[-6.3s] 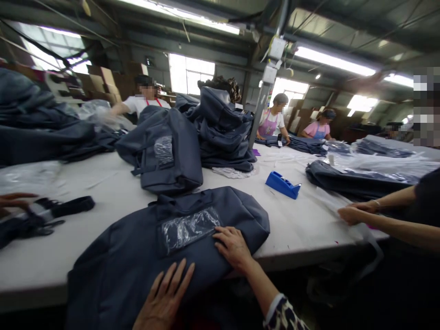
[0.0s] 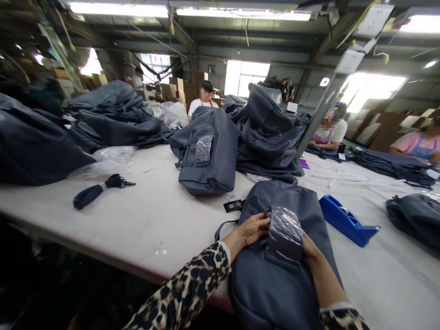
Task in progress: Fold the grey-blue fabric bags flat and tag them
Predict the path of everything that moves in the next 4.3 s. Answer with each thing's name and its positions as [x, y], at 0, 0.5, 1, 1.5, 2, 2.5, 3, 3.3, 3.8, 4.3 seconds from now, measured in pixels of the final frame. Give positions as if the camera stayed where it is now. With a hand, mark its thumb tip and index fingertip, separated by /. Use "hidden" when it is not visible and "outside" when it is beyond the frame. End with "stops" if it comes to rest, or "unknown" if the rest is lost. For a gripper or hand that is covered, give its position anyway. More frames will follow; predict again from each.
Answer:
grey-blue fabric bag: [283, 252] [284, 251] [285, 251] [285, 251] [285, 250] [285, 251] [285, 250] [284, 252] [284, 253] [287, 261]
left hand: [273, 220]/[272, 219] [273, 219]/[267, 219] [266, 210]/[261, 209] [269, 212]/[272, 212] [286, 227]/[282, 220] [269, 229]/[269, 226] [267, 243]/[272, 233] [271, 231]/[268, 235] [256, 242]/[257, 232] [248, 231]/[244, 228]
right hand: [285, 231]/[282, 225] [286, 232]/[282, 225] [285, 234]/[282, 223] [286, 238]/[283, 226] [283, 234]/[281, 222] [283, 237]/[285, 231] [289, 232]/[289, 226] [289, 234]/[286, 223] [295, 235]/[294, 232] [327, 256]/[330, 258]

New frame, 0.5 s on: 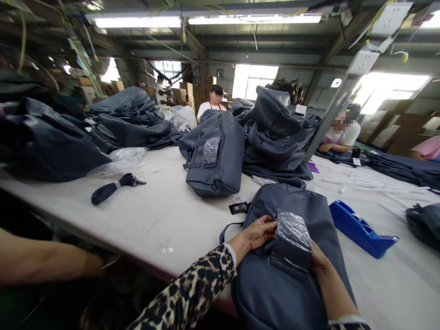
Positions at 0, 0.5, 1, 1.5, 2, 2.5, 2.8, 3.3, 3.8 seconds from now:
grey-blue fabric bag: [290, 257] [291, 257] [292, 257] [291, 256] [291, 257] [292, 256] [290, 258] [291, 259] [293, 268]
left hand: [279, 223]/[273, 223] [272, 214]/[267, 212] [275, 216]/[278, 215] [293, 231]/[289, 224] [274, 233]/[275, 230] [273, 248]/[278, 238] [276, 235]/[274, 240] [261, 246]/[262, 235] [254, 234]/[249, 231]
right hand: [293, 237]/[289, 230] [292, 239]/[289, 228] [293, 243]/[290, 231] [289, 239]/[287, 227] [290, 242]/[292, 236] [296, 238]/[296, 230] [296, 239]/[293, 228] [302, 241]/[301, 237] [337, 265]/[341, 267]

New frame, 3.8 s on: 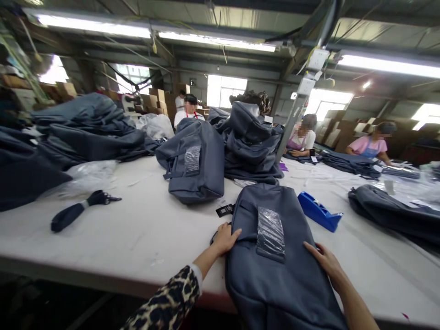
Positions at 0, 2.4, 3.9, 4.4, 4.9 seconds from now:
grey-blue fabric bag: [275, 252] hidden [401, 195] stops
grey-blue fabric bag: [194, 161] [192, 211] [231, 220] stops
left hand: [240, 229]/[235, 228] [203, 226]/[200, 220] [186, 234]/[193, 224] [176, 247]/[194, 238] [178, 248]/[195, 238]

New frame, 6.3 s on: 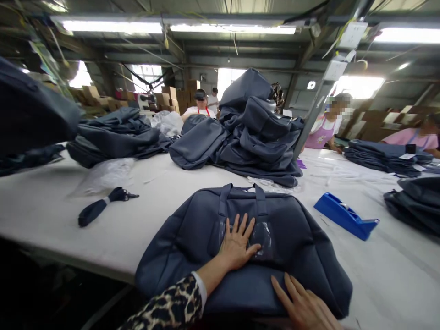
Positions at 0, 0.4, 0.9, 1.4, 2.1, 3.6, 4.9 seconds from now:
grey-blue fabric bag: [244, 249] [243, 251] [242, 247] [244, 243] [247, 240] [251, 244] [239, 242]
left hand: [258, 243]/[254, 217] [260, 250]/[255, 221] [259, 246]/[254, 220] [212, 290]/[217, 259] [215, 285]/[218, 255] stops
right hand: [288, 309]/[271, 278] [272, 241]/[271, 220] [271, 239]/[272, 220] [272, 238]/[273, 220] [272, 245]/[275, 227] stops

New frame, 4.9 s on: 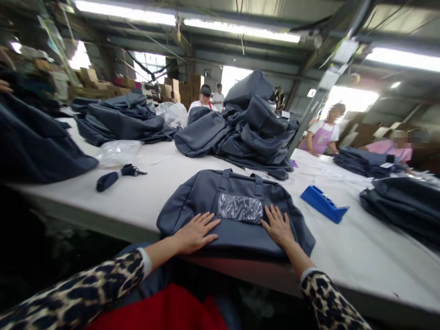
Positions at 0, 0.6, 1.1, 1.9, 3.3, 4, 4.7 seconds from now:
grey-blue fabric bag: [237, 214] [239, 214] [239, 215] [238, 210] [247, 205] [235, 206] [253, 205]
left hand: [217, 237]/[221, 221] [218, 236]/[221, 226] [216, 240]/[222, 236] [222, 236]/[227, 232] [258, 200]/[260, 192] [252, 220]/[254, 206] [245, 216]/[246, 206]
right hand: [263, 220]/[267, 208] [250, 237]/[244, 226] [245, 242]/[238, 233] [242, 231]/[230, 215] [257, 225]/[252, 225] [282, 217]/[279, 207] [254, 213]/[248, 206]

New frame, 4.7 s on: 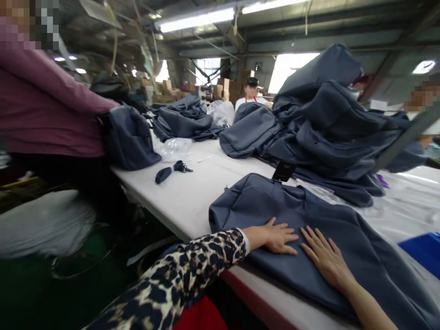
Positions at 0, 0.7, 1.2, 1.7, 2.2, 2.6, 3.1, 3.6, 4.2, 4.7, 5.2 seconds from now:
grey-blue fabric bag: [309, 238] [294, 231] [284, 223] [289, 235] [301, 242] [305, 241] [272, 227] [265, 223] [275, 224] stops
left hand: [298, 253]/[298, 235] [253, 211]/[256, 211] [220, 219]/[221, 212] [212, 210]/[215, 213] [219, 211]/[215, 200] [245, 225]/[249, 209] [234, 209]/[239, 199] [324, 255]/[326, 240] [296, 281]/[344, 283] [285, 284]/[332, 289] [312, 294]/[350, 292]
right hand: [309, 249]/[300, 234] [256, 252]/[252, 223] [256, 231]/[249, 220] [247, 258]/[236, 241] [240, 245]/[236, 233] [239, 246]/[237, 225] [289, 270]/[293, 246] [411, 320]/[391, 292] outside/[386, 314] [362, 292]/[354, 275] [378, 301]/[376, 279]

